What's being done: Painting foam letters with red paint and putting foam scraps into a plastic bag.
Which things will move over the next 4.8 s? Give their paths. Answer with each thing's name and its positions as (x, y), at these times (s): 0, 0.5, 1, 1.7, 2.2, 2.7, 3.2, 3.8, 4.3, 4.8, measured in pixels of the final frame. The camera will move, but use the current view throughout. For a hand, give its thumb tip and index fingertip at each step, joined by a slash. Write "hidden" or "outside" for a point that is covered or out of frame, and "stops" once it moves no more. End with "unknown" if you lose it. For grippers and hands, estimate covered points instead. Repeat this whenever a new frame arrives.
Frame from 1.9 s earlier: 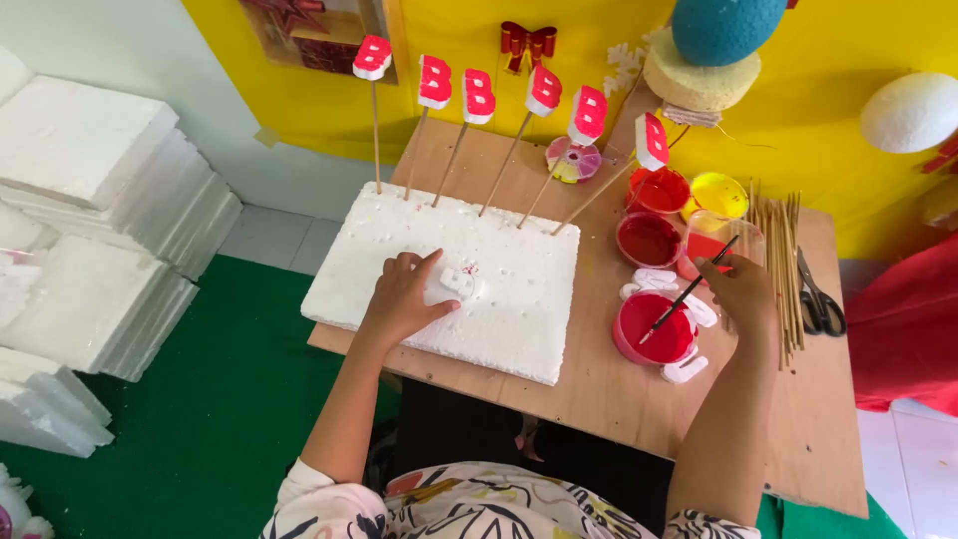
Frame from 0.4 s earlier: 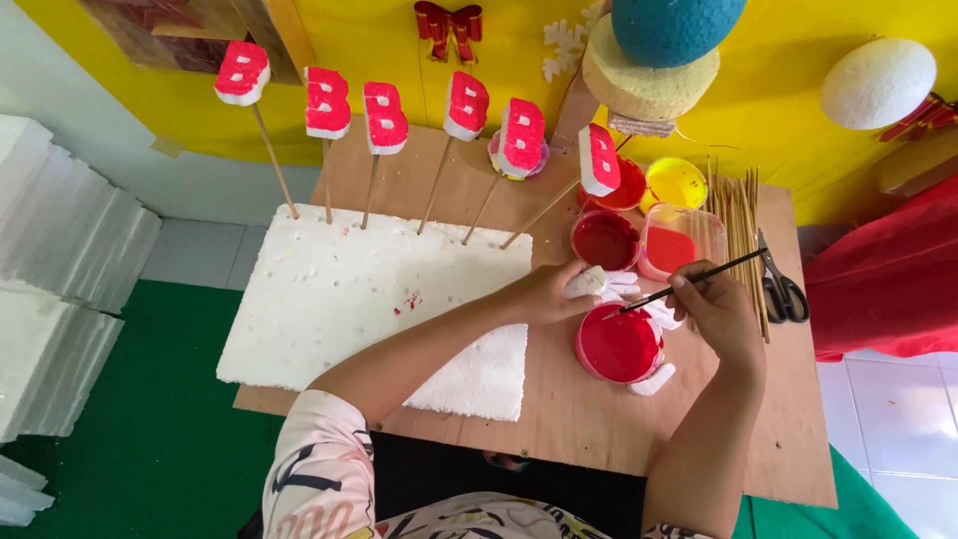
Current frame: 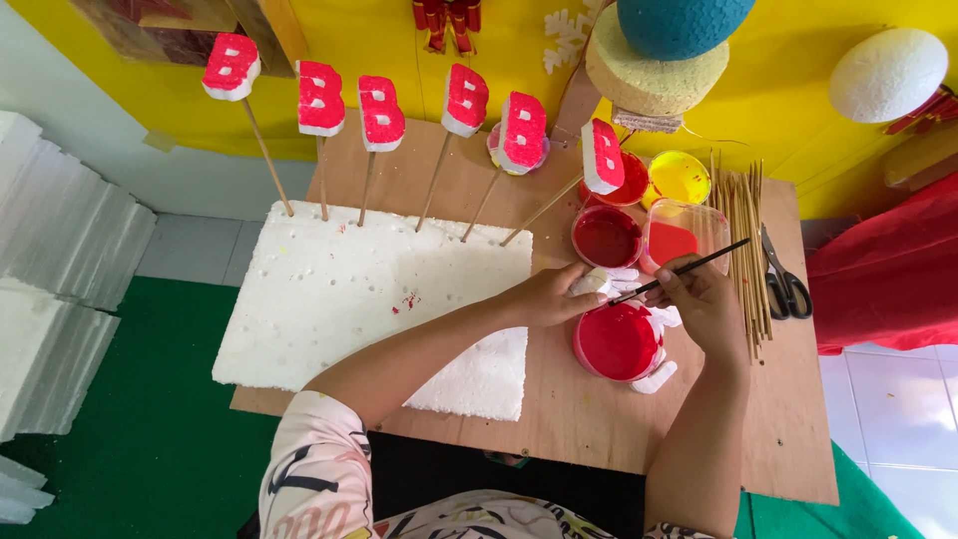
black-handled paintbrush: (677, 273) (674, 271) (695, 284) (686, 282) (685, 284) (675, 279) stops
small foam letter B: (590, 281) (581, 271) (562, 249) stops
round pink tub of red paint: (618, 341) (596, 334) stops
left hand: (615, 298)/(605, 278) (603, 287)/(588, 267) (581, 268)/(570, 240) (576, 256)/(565, 233) (576, 257)/(564, 234) (575, 257)/(564, 234) (577, 257)/(563, 233) (581, 263)/(561, 230) (579, 264)/(560, 229) (579, 267)/(565, 236)
right hand: (661, 271)/(660, 273) (665, 266)/(661, 265) (682, 282)/(679, 275) (672, 283)/(666, 280) (671, 285)/(670, 286) (657, 279)/(660, 280) stops

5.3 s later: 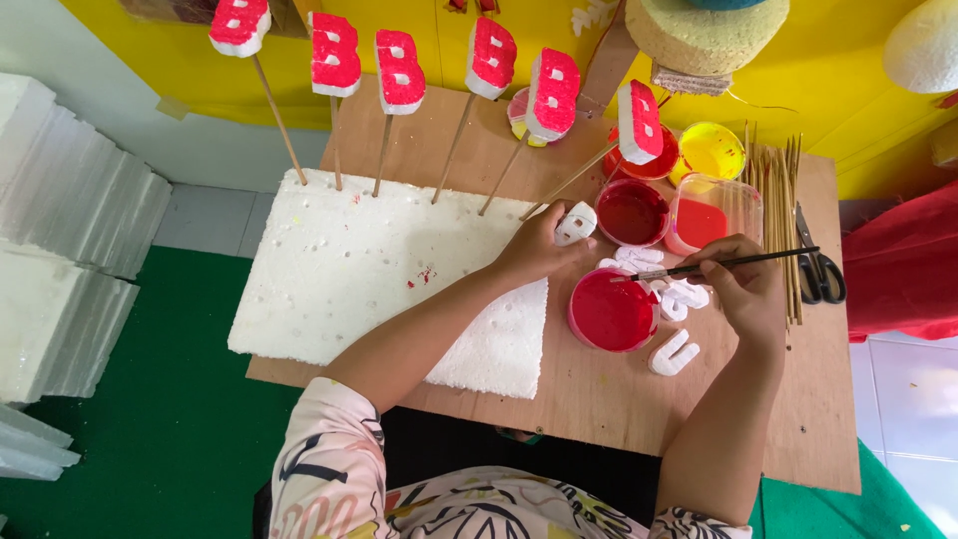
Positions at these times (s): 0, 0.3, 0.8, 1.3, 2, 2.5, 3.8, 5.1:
black-handled paintbrush: (714, 265) (708, 264) (707, 264) (704, 260) (709, 258) (739, 261) (735, 245) (704, 247)
left hand: (599, 244)/(584, 212) (598, 245)/(583, 212) (596, 245)/(580, 215) (596, 244)/(580, 216) (594, 245)/(578, 217) (597, 245)/(571, 233) (562, 210)/(600, 214) (580, 218)/(597, 233)
right hand: (702, 258)/(700, 256) (698, 263)/(691, 261) (693, 262)/(689, 256) (691, 255)/(688, 256) (699, 251)/(692, 257) (741, 246)/(725, 259) (772, 250)/(759, 244) (732, 246)/(734, 256)

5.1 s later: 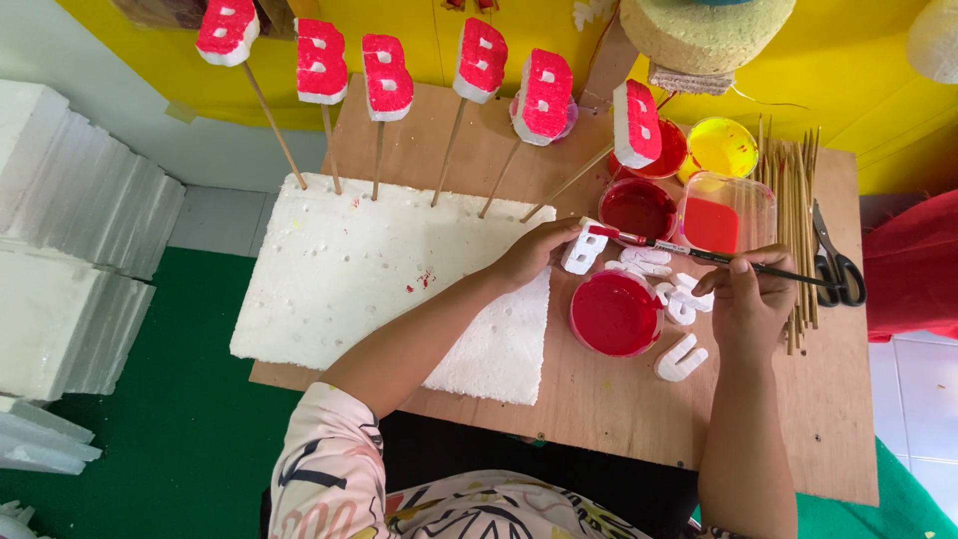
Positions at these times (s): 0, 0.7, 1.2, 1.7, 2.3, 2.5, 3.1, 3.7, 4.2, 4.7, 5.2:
left hand: (579, 225)/(597, 241) (581, 228)/(602, 236) (577, 223)/(613, 230) (577, 227)/(613, 229) (579, 230)/(613, 230) (579, 234)/(614, 232) (579, 233)/(614, 231) (580, 232)/(615, 231) (580, 231)/(611, 228) stops

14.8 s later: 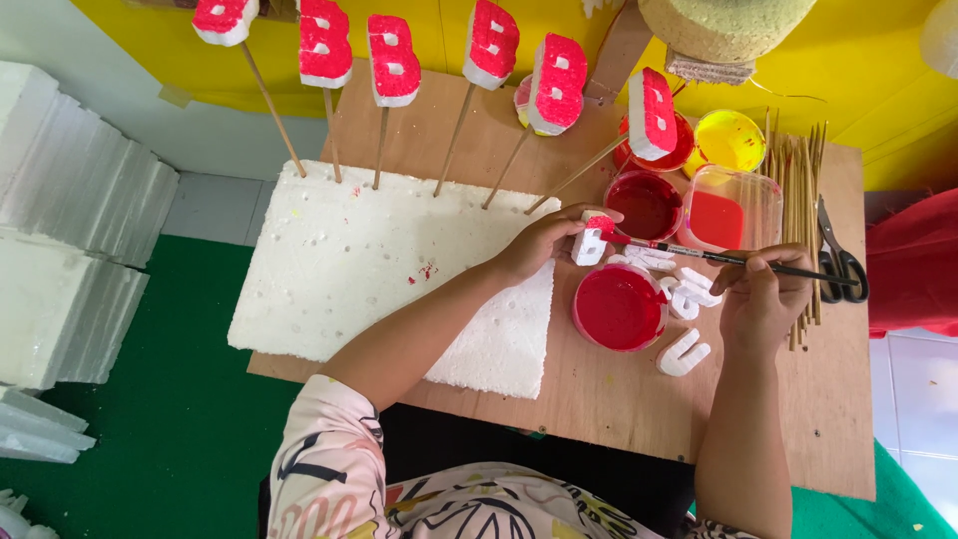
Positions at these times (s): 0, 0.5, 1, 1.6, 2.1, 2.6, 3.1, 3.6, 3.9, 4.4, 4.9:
small foam letter B: (593, 240) (592, 238) (592, 239) (593, 240) (608, 228) (615, 225) stops
left hand: (585, 222)/(620, 216) (584, 221)/(621, 216) (585, 221)/(621, 216) (587, 224)/(622, 220) (602, 229)/(616, 201) (606, 243)/(610, 207) (607, 248)/(613, 210) stops
right hand: (754, 254)/(753, 265) (758, 254)/(757, 264) (760, 254)/(760, 263) (768, 260)/(770, 267) (775, 258)/(774, 271) (774, 265)/(777, 270) (763, 262)/(763, 269) (765, 257)/(763, 266) (767, 261)/(765, 268) (762, 259)/(761, 267) (768, 266)/(771, 270)

